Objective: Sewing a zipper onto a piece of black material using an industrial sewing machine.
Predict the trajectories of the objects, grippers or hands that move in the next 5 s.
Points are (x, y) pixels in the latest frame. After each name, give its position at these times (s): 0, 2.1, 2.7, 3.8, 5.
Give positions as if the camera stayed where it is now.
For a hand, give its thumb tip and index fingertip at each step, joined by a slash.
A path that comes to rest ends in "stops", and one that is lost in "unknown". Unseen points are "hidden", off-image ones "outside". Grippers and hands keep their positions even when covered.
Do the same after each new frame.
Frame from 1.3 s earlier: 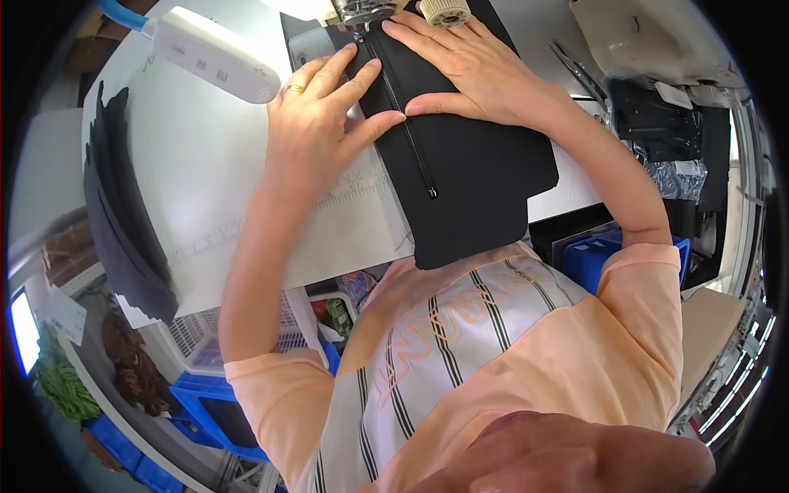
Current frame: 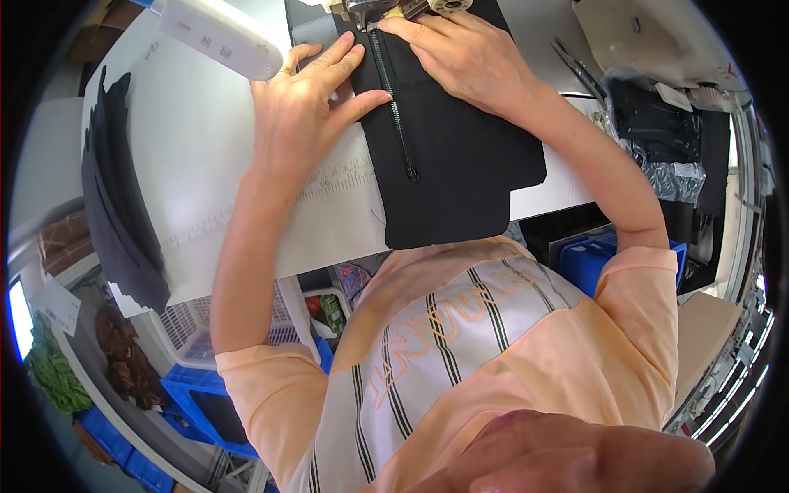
black fabric panel with sewn zipper: (440, 113) (435, 109) (444, 101) (446, 91) (430, 41)
left hand: (384, 99)/(358, 47) (395, 224)/(419, 182) (416, 243)/(421, 189) (372, 116)/(372, 91) (363, 81)/(364, 60)
right hand: (421, 51)/(396, 18) (421, 100)/(398, 81) (452, 173)/(416, 151) (459, 192)/(417, 178) (431, 105)/(393, 97)

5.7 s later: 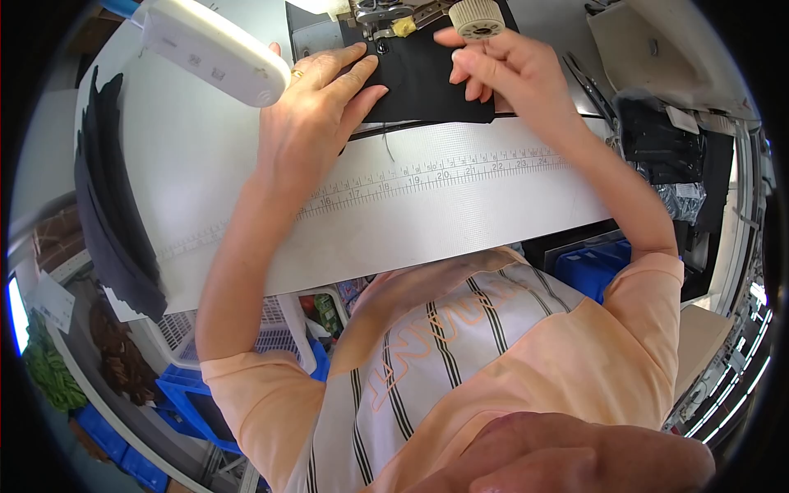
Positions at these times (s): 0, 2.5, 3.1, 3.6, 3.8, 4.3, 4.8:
black fabric panel with sewn zipper: (422, 55) (414, 54) (442, 52) (464, 62) (469, 107) stops
left hand: (377, 90)/(370, 65) (342, 81)/(347, 59) (336, 65)/(334, 43) (332, 61)/(325, 38) (353, 68)/(345, 41) (391, 103)/(376, 62) (393, 102)/(383, 64)
right hand: (449, 63)/(433, 54) (632, 41)/outside (508, 136)/(505, 90) (571, 24)/(585, 30) (565, 135)/(583, 147) (386, 38)/(385, 32) (432, 65)/(401, 49)

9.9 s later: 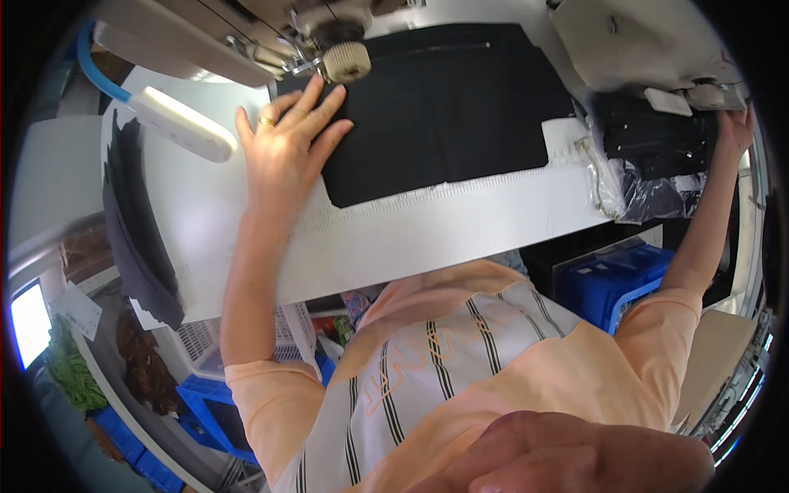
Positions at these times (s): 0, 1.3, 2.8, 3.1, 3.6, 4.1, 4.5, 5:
black fabric panel with sewn zipper: (438, 108) (448, 315) (347, 273) (331, 285) (253, 431) (239, 427) stops
black fabric panel with slot: hidden hidden hidden hidden hidden hidden (145, 258) (207, 226)
left hand: (345, 125)/(339, 92) (452, 254)/(452, 242) (261, 247)/(251, 232) (310, 233)/(294, 211) (252, 457)/(251, 454) (199, 375)/(187, 372) (128, 234)/(135, 243) (245, 238)/(235, 216)

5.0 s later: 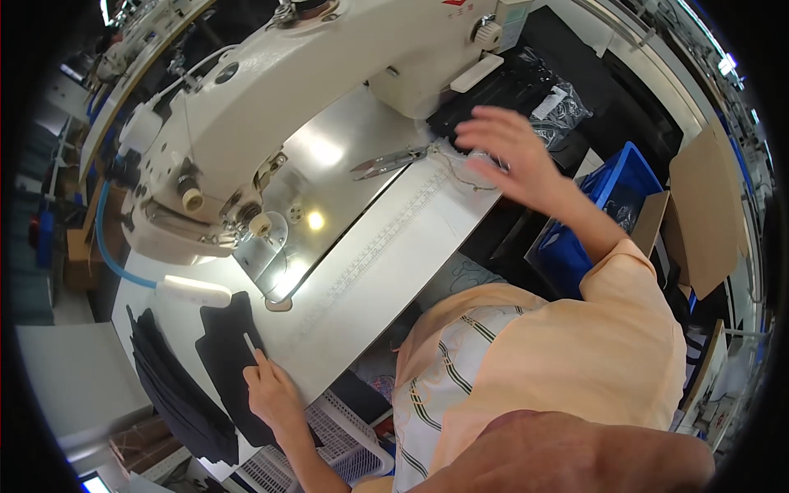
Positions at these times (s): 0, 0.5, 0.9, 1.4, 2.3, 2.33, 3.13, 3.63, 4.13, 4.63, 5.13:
black fabric panel with slot: (234, 364) (221, 350) (230, 347) stops
rectangular black fabric strip: hidden (575, 36) (365, 270) (353, 296) (351, 298) (352, 299) (354, 292) (361, 301) (357, 289) (357, 296) (353, 279)
left hand: (267, 361)/(253, 347) (243, 300)/(231, 292) (335, 323)/(326, 300) (335, 351)/(331, 343) (321, 340)/(319, 326) (320, 339)/(317, 325) (357, 356)/(325, 336) (336, 346)/(314, 332) (326, 304)/(297, 292) (328, 304)/(304, 278) (317, 285)/(296, 258)
right hand: (473, 161)/(467, 141) (599, 40)/(590, 35) (352, 301)/(349, 292) (423, 269)/(400, 269) (409, 264)/(416, 258) (409, 262)/(415, 257) (405, 338)/(361, 307) (435, 290)/(430, 289) (482, 258)/(476, 247) (517, 86)/(506, 75) (333, 275)/(315, 277)

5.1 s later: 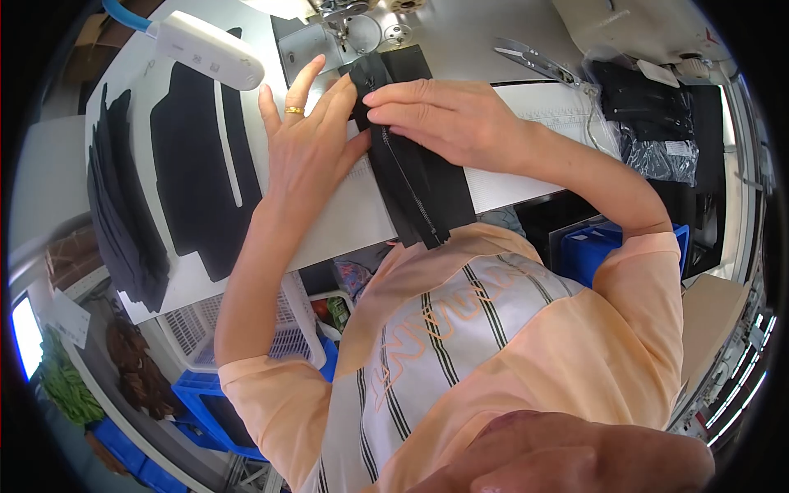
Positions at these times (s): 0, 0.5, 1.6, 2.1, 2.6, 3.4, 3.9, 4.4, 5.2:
left hand: (359, 132)/(357, 87) (364, 136)/(361, 102) (351, 124)/(362, 109) (351, 120)/(356, 108) (350, 99)/(354, 82) (361, 109)/(355, 89) (362, 112)/(355, 93) (362, 116)/(356, 94) (327, 44)/(308, 29)
right hand: (402, 130)/(382, 120) (398, 115)/(387, 90) (399, 118)/(382, 88) (404, 117)/(378, 88) (406, 109)/(377, 88) (395, 95)/(373, 68) (385, 100)/(369, 80) (394, 120)/(378, 97) (395, 116)/(382, 90)

